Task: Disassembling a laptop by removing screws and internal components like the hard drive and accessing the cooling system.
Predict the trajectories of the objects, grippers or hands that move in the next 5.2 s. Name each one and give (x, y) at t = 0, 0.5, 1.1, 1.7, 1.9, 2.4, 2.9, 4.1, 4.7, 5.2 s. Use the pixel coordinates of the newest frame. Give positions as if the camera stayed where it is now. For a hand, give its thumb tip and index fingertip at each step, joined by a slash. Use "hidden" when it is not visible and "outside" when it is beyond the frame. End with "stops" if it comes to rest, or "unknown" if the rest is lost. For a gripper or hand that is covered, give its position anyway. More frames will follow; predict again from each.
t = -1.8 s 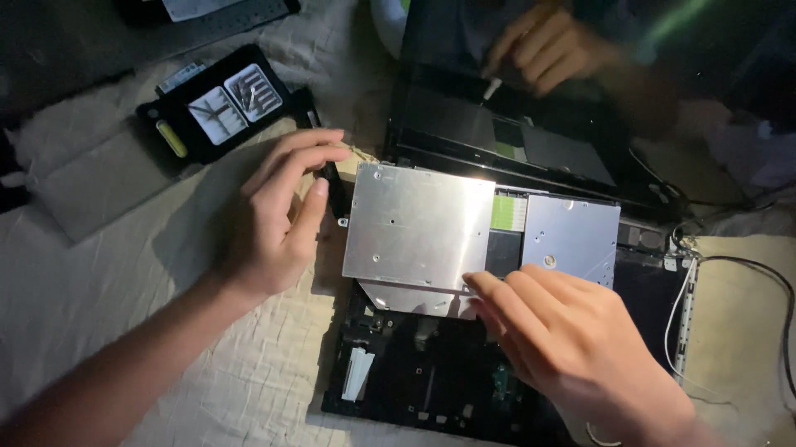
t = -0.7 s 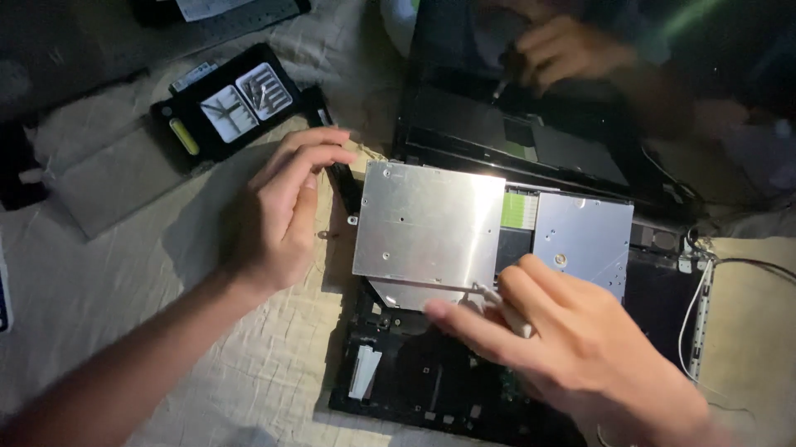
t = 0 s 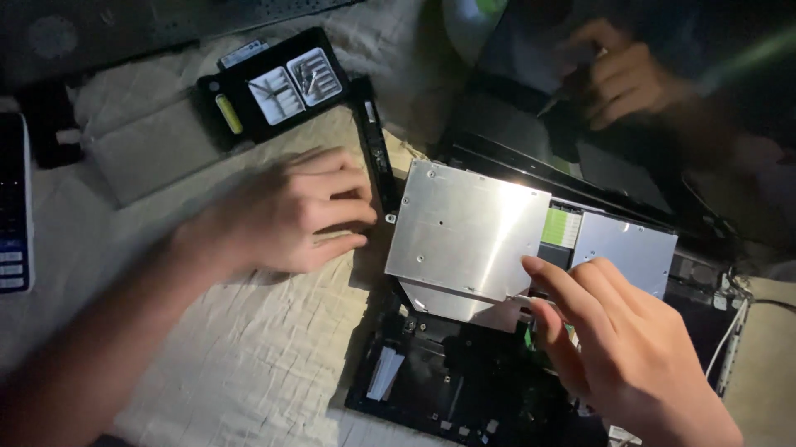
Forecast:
white precision screwdriver: (535, 307) (560, 311) (558, 311) (554, 312) (555, 312) (572, 308) (586, 281) (598, 271) stops
black screwdriver bit case: (276, 91) (276, 91) (276, 91) (276, 91) (276, 91) (276, 91) (276, 91) (156, 30) (185, 66) (270, 127)
tiny black screw: hidden hidden (393, 231) (395, 226) (399, 223) hidden hidden (314, 198) stops
left hand: (366, 240)/(372, 220) (368, 203)/(361, 201) (397, 221)/(401, 235) (398, 224)/(395, 234) (403, 230)/(402, 227) (294, 162)/(293, 157) (284, 167)/(289, 147) (164, 99)/outside (191, 128)/(106, 8) (263, 176)/(248, 131)
right hand: (539, 308)/(536, 257) (530, 307)/(528, 259) (527, 305)/(520, 260) (523, 306)/(514, 261) (522, 307)/(515, 260) (562, 311)/(574, 273) (571, 275)/(607, 234) (597, 270)/(605, 217) stops

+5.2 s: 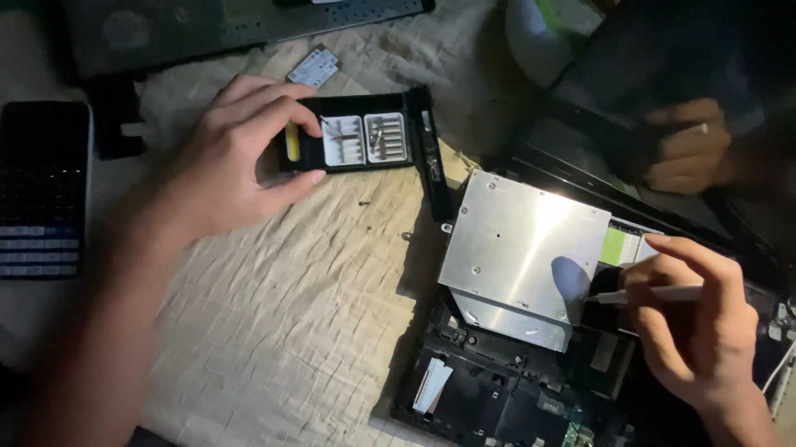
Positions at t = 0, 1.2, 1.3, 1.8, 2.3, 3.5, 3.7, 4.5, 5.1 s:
white precision screwdriver: (653, 294) (662, 312) (658, 311) (662, 317) (680, 327) (597, 307) (599, 300) (600, 296) (610, 306)
black screwdriver bit case: (348, 134) (391, 156) stops
small metal screwdriver bit: hidden (362, 126) (385, 127) (488, 216) (591, 300) hidden hidden (386, 118) hidden
left hand: (319, 180)/(311, 135) (362, 120)/(351, 117) (387, 113)/(378, 115) (476, 220)/(501, 194) (574, 298)/(573, 294) (606, 276)/(592, 274) (596, 269)/(588, 273) (383, 108)/(390, 111) (458, 218)/(470, 182)
right hand: (646, 295)/(665, 238) (611, 310)/(678, 259) (608, 308)/(673, 262) (610, 315)/(676, 267) (665, 337)/(687, 286) (618, 335)/(574, 312) (624, 323)/(578, 309) (618, 316)/(574, 306) (640, 328)/(603, 300)

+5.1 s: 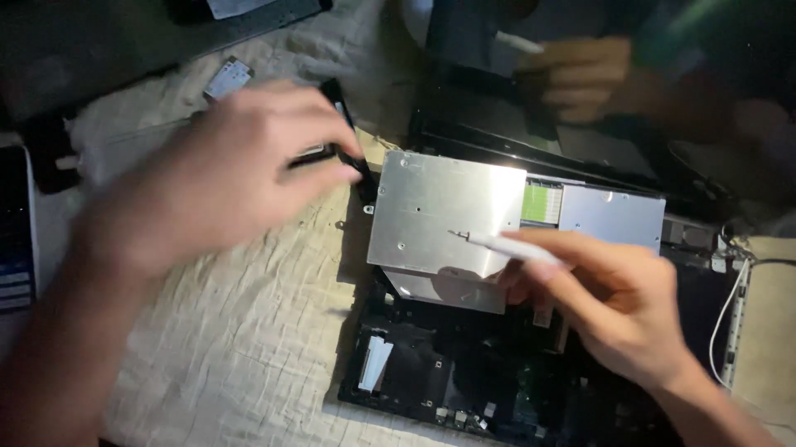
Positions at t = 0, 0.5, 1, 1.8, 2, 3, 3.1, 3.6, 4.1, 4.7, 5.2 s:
silver optical drive with extended tray: (505, 230) (504, 242) (440, 225) (193, 257) (181, 242) (191, 224) stops
white precision screwdriver: (512, 248) (644, 338) (476, 343) (472, 332) (473, 330) hidden hidden (459, 326) (463, 336) stops
left hand: (348, 185)/(359, 151) (399, 322)/(448, 182) (341, 313)/(360, 196) (166, 379)/(90, 251) (158, 357)/(85, 279) (450, 340)/(438, 342) (443, 337)/(444, 345) (466, 340)/(449, 327) (476, 348)/(437, 327) (458, 340)/(459, 337) (455, 346)/(473, 335)
right hand: (538, 263)/(509, 244) (620, 348)/(626, 329) (474, 356)/(496, 352) (477, 342)/(497, 341) (476, 346)/(494, 342) (449, 360)/(455, 344) (464, 355)/(444, 335) (459, 345)/(484, 357) (453, 350)/(482, 349) (493, 412)/(453, 363) (498, 404)/(453, 355)

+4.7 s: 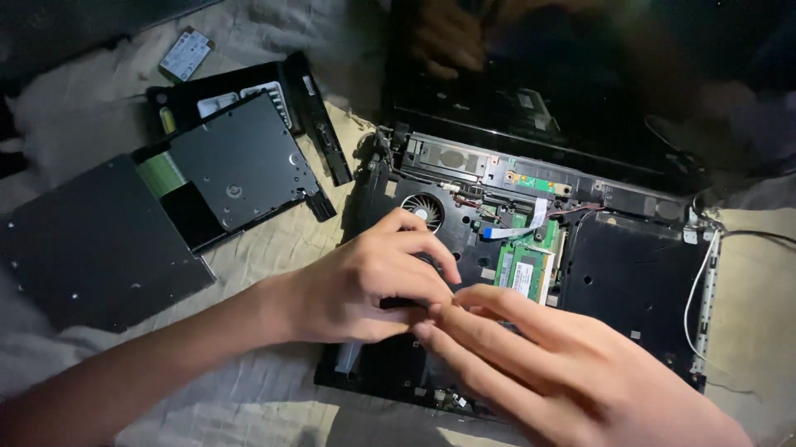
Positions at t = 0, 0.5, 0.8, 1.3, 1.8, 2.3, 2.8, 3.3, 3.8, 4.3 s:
left hand: (446, 319)/(447, 316) (442, 326)/(460, 314) (454, 333)/(449, 299) (457, 346)/(467, 304) (460, 326)/(454, 319) (454, 320)/(461, 314) (460, 329)/(459, 314) (456, 339)/(454, 317) (437, 331)/(480, 323) (440, 312)/(448, 321)
right hand: (481, 388)/(441, 341) (486, 380)/(440, 333) (453, 348)/(487, 356) (454, 357)/(465, 331) (465, 360)/(484, 365) (472, 349)/(483, 351) (461, 357)/(447, 333) (443, 338)/(479, 346) (464, 363)/(469, 338) (457, 370)/(447, 321)

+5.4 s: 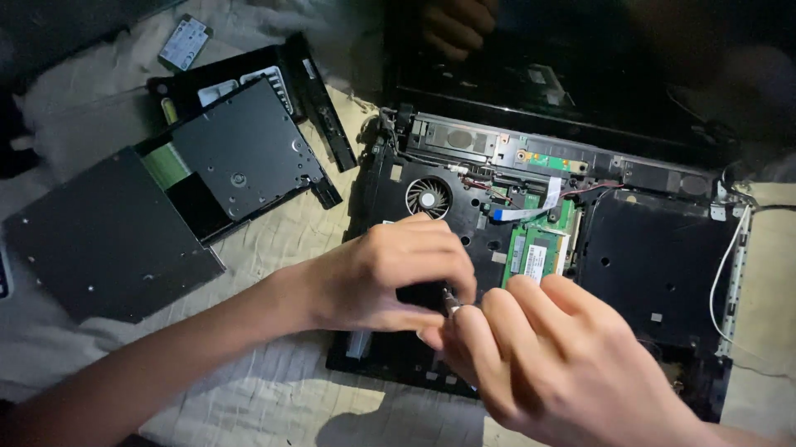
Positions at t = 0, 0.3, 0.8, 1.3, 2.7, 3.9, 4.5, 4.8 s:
white precision screwdriver: (453, 308) (461, 308) hidden hidden hidden (385, 289) (383, 293) (383, 295)
left hand: (464, 322)/(461, 299) (455, 299)/(460, 305) (465, 316)/(471, 297) (447, 291)/(458, 308) (398, 274)/(392, 288) (407, 298)/(401, 289) (403, 295)/(406, 288) (410, 295)/(382, 296)
right hand: (432, 335)/(498, 352) (469, 351)/(458, 318) (474, 308)/(491, 324) (479, 337)/(472, 318) (400, 317)/(395, 299) (384, 333)/(385, 310) (393, 338)/(391, 321) (391, 341)/(402, 324)

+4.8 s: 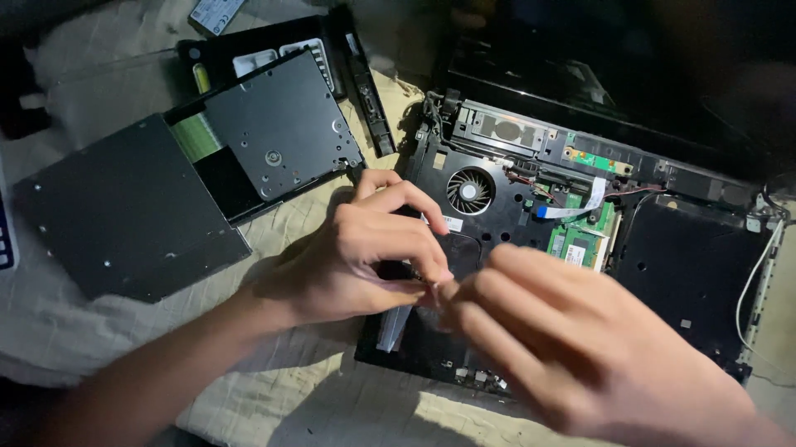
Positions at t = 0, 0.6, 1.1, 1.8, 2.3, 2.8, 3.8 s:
left hand: (456, 290)/(429, 289) (453, 302)/(457, 284) (453, 314)/(454, 277) (455, 319)/(435, 294) (442, 321)/(452, 303) (437, 293)/(458, 294) (449, 310)/(462, 288)
right hand: (453, 337)/(460, 320) (461, 333)/(458, 310) (452, 339)/(442, 313) (417, 314)/(467, 309) (435, 329)/(457, 314) (461, 328)/(448, 299) (458, 310)/(453, 278)

